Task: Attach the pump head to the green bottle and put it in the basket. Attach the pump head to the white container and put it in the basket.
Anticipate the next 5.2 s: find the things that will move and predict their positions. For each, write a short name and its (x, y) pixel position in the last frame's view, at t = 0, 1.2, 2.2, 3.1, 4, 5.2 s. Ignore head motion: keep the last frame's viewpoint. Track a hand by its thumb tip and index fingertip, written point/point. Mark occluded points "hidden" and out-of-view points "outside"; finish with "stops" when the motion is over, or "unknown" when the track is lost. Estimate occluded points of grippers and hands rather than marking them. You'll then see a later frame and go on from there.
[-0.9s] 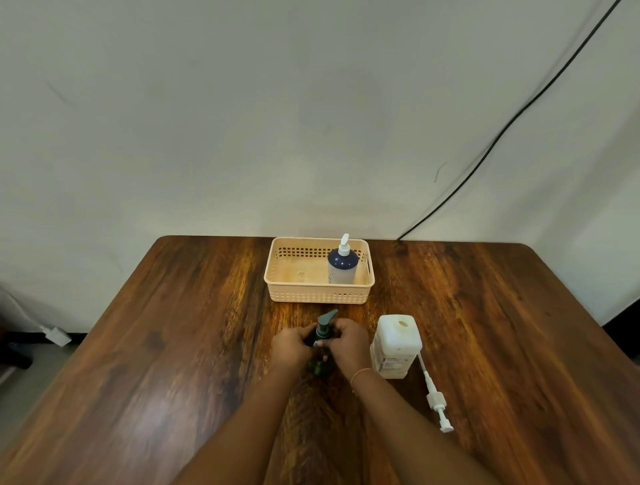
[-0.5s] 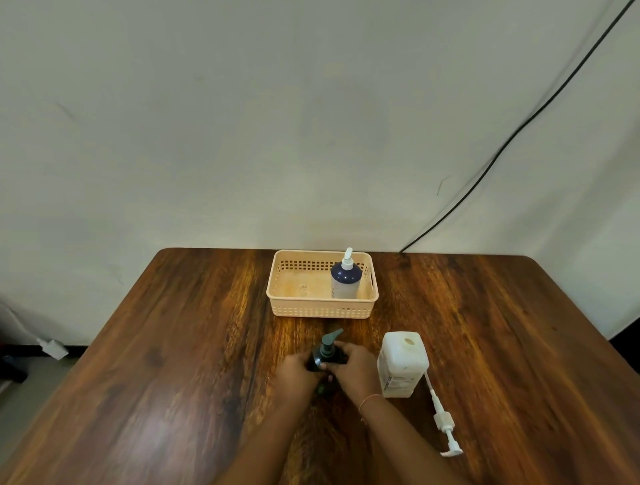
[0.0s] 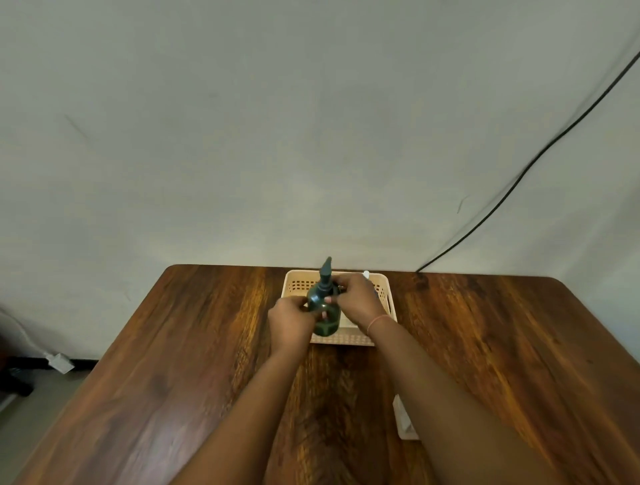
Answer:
white rectangular container: (405, 420) (405, 420) (369, 387) (355, 409) (354, 407) (352, 412)
white pump head: (477, 477) (477, 477) (477, 477) (467, 448) (436, 414) (354, 374)
left hand: (321, 314)/(314, 303) (314, 323)/(300, 298) (358, 396)/(364, 374) (357, 402)/(334, 351) (359, 392)/(340, 355) (356, 393)/(351, 364)
right hand: (327, 299)/(324, 282) (338, 300)/(338, 274) (348, 365)/(376, 349) (461, 449)/(460, 436) (426, 380)/(411, 393) (344, 380)/(354, 358)

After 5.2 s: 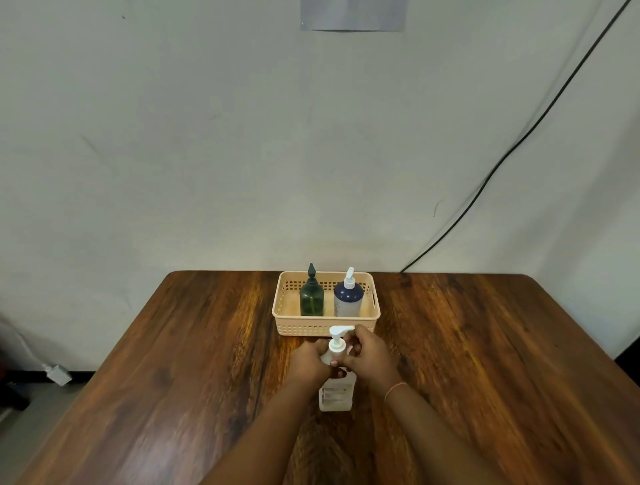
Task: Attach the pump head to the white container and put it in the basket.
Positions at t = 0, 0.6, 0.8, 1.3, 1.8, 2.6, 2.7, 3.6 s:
white rectangular container: (337, 381) (337, 381) (337, 381) (336, 382) (337, 380) (398, 365) (403, 361) (395, 301)
white pump head: (337, 346) (338, 346) (338, 347) (339, 348) (339, 347) (408, 335) (412, 331) (401, 274)
left hand: (342, 370)/(338, 347) (340, 371)/(337, 351) (343, 372)/(336, 346) (343, 370)/(336, 343) (340, 367)/(331, 338) (389, 366)/(397, 349) (392, 365)/(401, 345) (386, 314)/(389, 293)
right hand: (331, 357)/(340, 339) (329, 356)/(341, 343) (339, 360)/(335, 339) (332, 360)/(334, 338) (330, 363)/(348, 337) (380, 358)/(406, 346) (385, 354)/(410, 343) (382, 300)/(401, 289)

